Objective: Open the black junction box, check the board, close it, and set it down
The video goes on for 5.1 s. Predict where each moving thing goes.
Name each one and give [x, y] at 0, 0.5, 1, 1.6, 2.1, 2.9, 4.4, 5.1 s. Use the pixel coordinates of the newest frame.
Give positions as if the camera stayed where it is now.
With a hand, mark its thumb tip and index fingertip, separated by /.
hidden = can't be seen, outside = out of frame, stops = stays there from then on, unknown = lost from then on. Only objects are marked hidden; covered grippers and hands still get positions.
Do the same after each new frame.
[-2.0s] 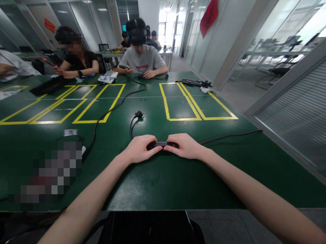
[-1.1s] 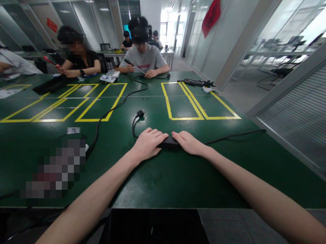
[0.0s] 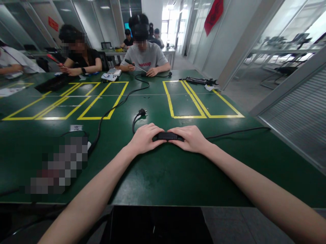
black junction box base: [168, 138] [169, 139] [220, 100] [221, 116] [224, 118] [224, 118] hidden [220, 116]
black junction box lid: [168, 135] [169, 136] [219, 97] [221, 113] [227, 113] [223, 113] hidden [223, 113]
right hand: [170, 142]/[167, 135] [171, 143]/[171, 137] [215, 101]/[220, 103] [216, 118]/[221, 114] [233, 113]/[232, 114] [220, 118]/[225, 119] unknown

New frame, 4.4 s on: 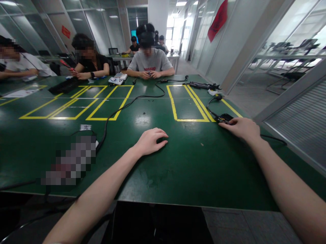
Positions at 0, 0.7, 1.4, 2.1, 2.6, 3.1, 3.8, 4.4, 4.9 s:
black junction box base: hidden [223, 120] [224, 121] [224, 122] [226, 122] [228, 123] [180, 157] [179, 158] [178, 159]
black junction box lid: hidden [226, 117] [226, 116] [225, 117] [226, 116] [227, 116] [172, 141] stops
green circuit board with power cord: hidden [222, 119] [226, 120] [226, 121] [230, 121] [235, 122] [182, 152] [180, 154] [179, 153]
left hand: [167, 141]/[168, 139] [167, 141]/[168, 140] [167, 141]/[168, 140] [167, 141]/[168, 140] [167, 142]/[168, 140] [167, 142]/[168, 140] [172, 155]/[173, 140] [175, 165]/[171, 150] [169, 155]/[171, 150]

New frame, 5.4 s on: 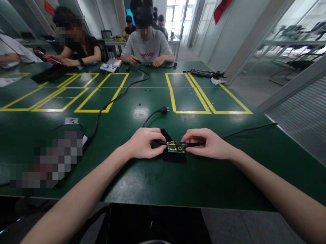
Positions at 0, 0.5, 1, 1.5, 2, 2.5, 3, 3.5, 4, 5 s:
black junction box base: [176, 158] [176, 158] [176, 158] [176, 158] [170, 147] stops
green circuit board with power cord: [176, 147] [176, 151] [172, 145] [173, 138] [166, 135] [167, 134] [166, 133] [166, 134] [166, 134] [169, 143]
left hand: [165, 147]/[165, 146] [166, 156]/[163, 152] [168, 150]/[169, 140] [162, 138]/[165, 137] [158, 136]/[159, 136] [157, 135]/[158, 135] [156, 133]/[159, 133] [159, 139]/[158, 134] [158, 133]/[157, 132] [155, 142]/[154, 142]
right hand: [183, 150]/[182, 147] [186, 151]/[188, 152] [182, 143]/[183, 145] [183, 139]/[186, 138] [173, 152]/[172, 148] [179, 139]/[177, 138] [180, 135]/[180, 137] [180, 134]/[181, 137] [180, 133]/[181, 136] [185, 142]/[185, 144]

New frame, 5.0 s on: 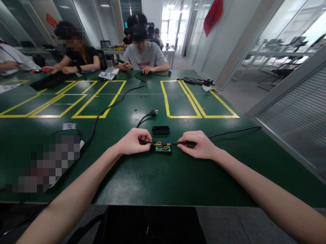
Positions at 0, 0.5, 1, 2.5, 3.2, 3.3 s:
black junction box base: [161, 150] [161, 150] [162, 147] [162, 144] stops
black junction box lid: [160, 130] [160, 130] [160, 130] [162, 133] [163, 139] [163, 140]
left hand: [150, 146]/[149, 146] [148, 147]/[148, 147] [151, 146]/[149, 146] [155, 132]/[155, 130] [155, 140]/[157, 136] [155, 146]/[157, 140]
right hand: [178, 145]/[178, 147] [176, 149]/[178, 152] [175, 144]/[177, 146] [171, 134]/[168, 131] [174, 141]/[173, 141] [173, 145]/[173, 144]

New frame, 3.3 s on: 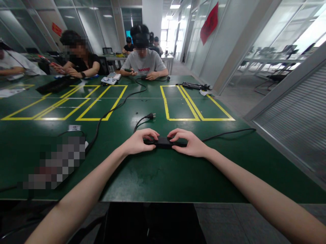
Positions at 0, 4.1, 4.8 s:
black junction box base: [163, 145] hidden [161, 155]
black junction box lid: [163, 141] hidden [157, 135]

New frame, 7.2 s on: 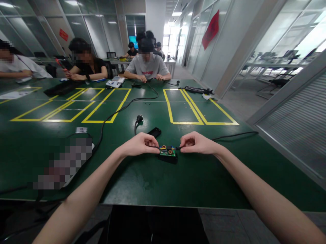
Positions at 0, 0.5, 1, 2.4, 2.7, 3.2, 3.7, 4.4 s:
black junction box base: [168, 158] [168, 158] [161, 151] [160, 149] [160, 150] [160, 151] [161, 151] [161, 147]
green circuit board with power cord: [168, 151] [168, 156] [161, 149] [159, 147] [160, 148] [159, 150] [161, 149] [161, 145]
left hand: [161, 153]/[159, 150] [162, 160]/[158, 156] [156, 151]/[151, 148] [155, 150]/[146, 147] [156, 151]/[149, 148] [152, 151]/[148, 150] [154, 151]/[148, 151] [152, 136]/[149, 132]
right hand: [179, 152]/[182, 151] [178, 156]/[181, 154] [170, 148]/[172, 149] [168, 147]/[171, 148] [170, 149]/[173, 151] [169, 149]/[175, 152] [169, 149]/[172, 152] [171, 137]/[169, 136]

